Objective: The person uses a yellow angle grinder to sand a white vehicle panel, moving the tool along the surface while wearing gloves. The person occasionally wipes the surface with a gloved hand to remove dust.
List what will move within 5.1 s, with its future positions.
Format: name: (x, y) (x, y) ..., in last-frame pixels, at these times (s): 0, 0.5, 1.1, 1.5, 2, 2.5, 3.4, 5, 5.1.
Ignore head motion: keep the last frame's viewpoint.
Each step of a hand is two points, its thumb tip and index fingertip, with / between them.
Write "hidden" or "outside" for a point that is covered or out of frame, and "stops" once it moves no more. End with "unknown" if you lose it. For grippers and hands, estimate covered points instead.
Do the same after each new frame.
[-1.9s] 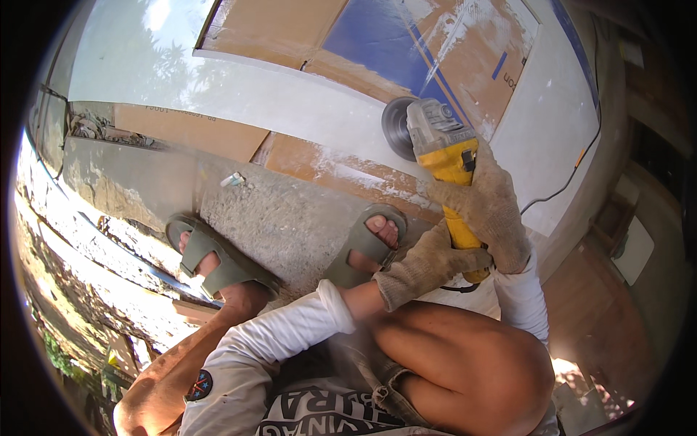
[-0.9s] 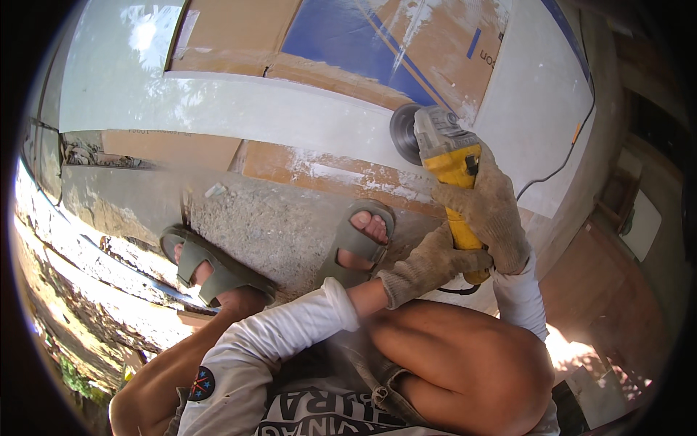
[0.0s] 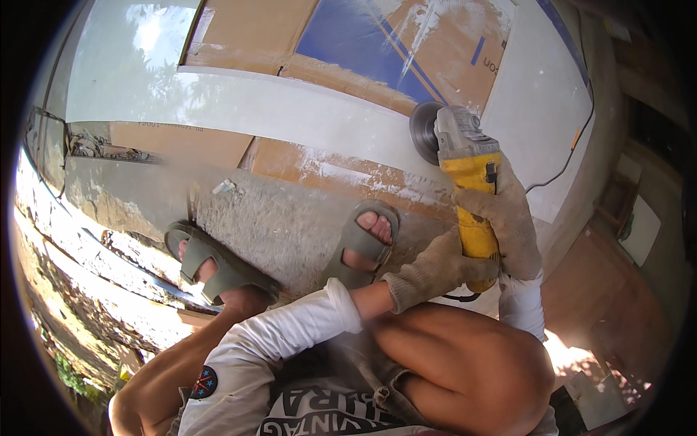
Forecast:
yellow angle grinder: (472, 181) (442, 170) (451, 175) (459, 180) (468, 188) (454, 178) (458, 178) (445, 172) (445, 172)
left hand: (494, 270)/(490, 246) (482, 263)/(482, 231) (485, 262)/(484, 231) (489, 263)/(486, 237) (493, 266)/(490, 242) (484, 267)/(478, 238) (488, 264)/(484, 237) (482, 260)/(478, 232) (482, 261)/(478, 233)
right hand: (460, 194)/(467, 153) (423, 181)/(434, 148) (430, 182)/(438, 155) (441, 188)/(450, 160) (457, 191)/(460, 167) (433, 179)/(461, 141) (437, 177)/(468, 145) (421, 174)/(455, 137) (423, 175)/(456, 139)

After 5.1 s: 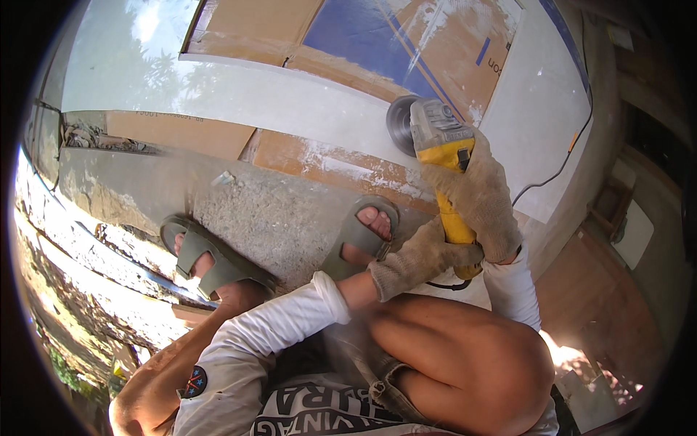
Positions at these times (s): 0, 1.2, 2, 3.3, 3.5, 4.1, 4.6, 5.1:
yellow angle grinder: (448, 167) (464, 179) (445, 161) (465, 179) (469, 181) (442, 158) (425, 149) (435, 156)
left hand: (482, 257)/(477, 229) (488, 261)/(486, 239) (480, 253)/(475, 222) (486, 260)/(485, 239) (485, 261)/(485, 243) (475, 249)/(477, 223) (462, 239)/(462, 207) (469, 247)/(468, 214)
right hand: (426, 170)/(459, 134) (449, 176)/(479, 146) (424, 162)/(459, 128) (449, 177)/(480, 148) (452, 177)/(481, 149) (420, 159)/(444, 128) (402, 160)/(428, 129) (413, 157)/(437, 134)

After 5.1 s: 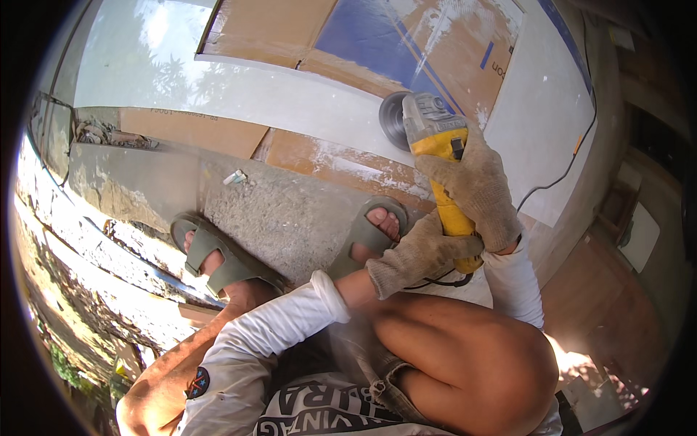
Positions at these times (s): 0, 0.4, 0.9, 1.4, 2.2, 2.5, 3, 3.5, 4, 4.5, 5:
yellow angle grinder: (442, 159) (458, 167) (463, 169) (428, 147) (443, 160) (450, 164) (464, 175) (458, 168) (434, 153) (444, 162) (455, 168)
left hand: (477, 248)/(475, 216) (488, 254)/(488, 233) (493, 256)/(492, 231) (469, 239)/(471, 210) (477, 247)/(478, 215) unknown
right hand: (421, 160)/(444, 138) (442, 167)/(462, 141) (447, 166)/(463, 142) (404, 150)/(430, 129) (423, 159)/(445, 138) (429, 165)/(453, 139) (449, 173)/(469, 146) (440, 166)/(462, 141) (412, 156)/(437, 133) (424, 162)/(444, 140) (439, 164)/(460, 139)

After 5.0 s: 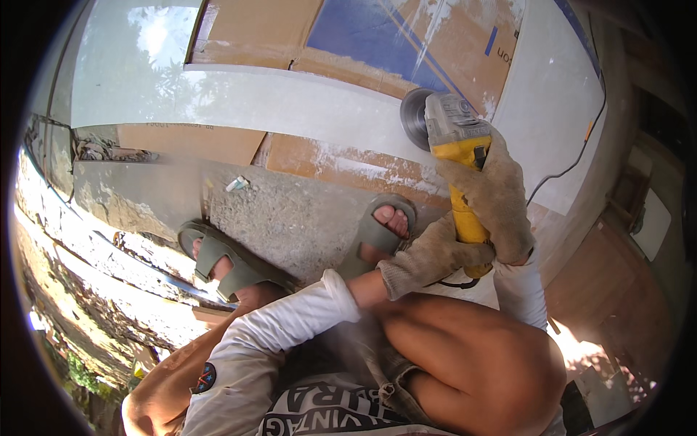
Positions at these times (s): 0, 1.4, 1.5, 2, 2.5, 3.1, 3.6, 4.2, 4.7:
yellow angle grinder: (463, 163) (460, 161) (462, 163) (479, 173) (454, 159) (418, 144) (429, 149) (420, 143) (452, 159)
left hand: (492, 255)/(491, 232) (492, 253)/(492, 226) (494, 254)/(493, 231) (502, 257)/(497, 231) (494, 254)/(491, 219) (443, 231)/(460, 196) (480, 237)/(479, 202) (475, 228)/(474, 197) (492, 252)/(492, 221)
right hand: (445, 161)/(467, 132) (441, 161)/(469, 131) (445, 164)/(471, 133) (469, 174)/(478, 141) (437, 169)/(441, 128) (396, 151)/(408, 125) (409, 157)/(423, 134) (397, 150)/(408, 125) (434, 163)/(441, 140)

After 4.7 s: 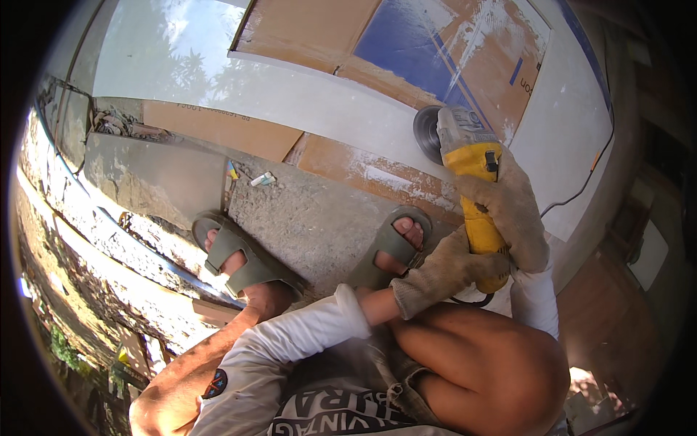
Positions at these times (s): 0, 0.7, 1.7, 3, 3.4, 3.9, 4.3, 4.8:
yellow angle grinder: (475, 178) (433, 148) (441, 150) (445, 148) (437, 145) (445, 152) (458, 161) (468, 173)
left hand: (504, 267)/(504, 239) (476, 234)/(475, 208) (478, 237)/(487, 214) (509, 234)/(492, 206) (503, 229)/(487, 201) (503, 239)/(489, 208) (508, 251)/(497, 224) (509, 257)/(497, 233)
right hand: (462, 179)/(467, 160) (413, 158)/(433, 124) (427, 160)/(434, 141) (413, 144)/(437, 88) (405, 141)/(430, 88) (417, 150)/(441, 95) (434, 159)/(459, 107) (455, 169)/(477, 124)

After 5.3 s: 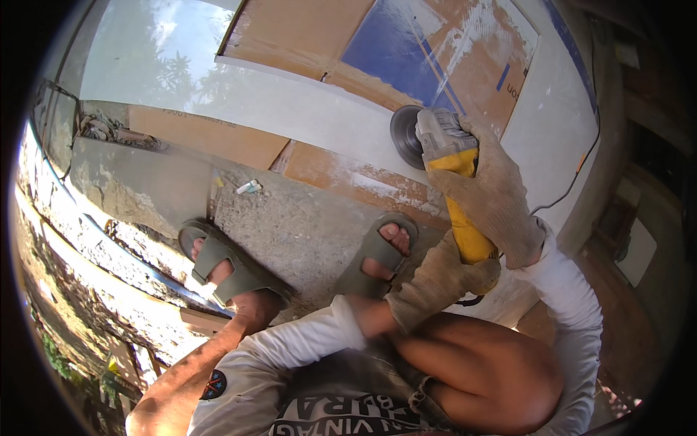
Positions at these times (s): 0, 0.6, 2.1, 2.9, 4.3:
yellow angle grinder: (455, 177) (439, 171) (479, 200) (443, 172) (454, 179)
left hand: (498, 263)/(488, 239) (491, 256)/(480, 227) (506, 273)/(498, 258) (492, 257)/(482, 226) (495, 265)/(489, 238)
right hand: (438, 172)/(460, 129) (417, 171)/(441, 119) (465, 190)/(486, 154) (424, 168)/(445, 117) (439, 173)/(461, 131)

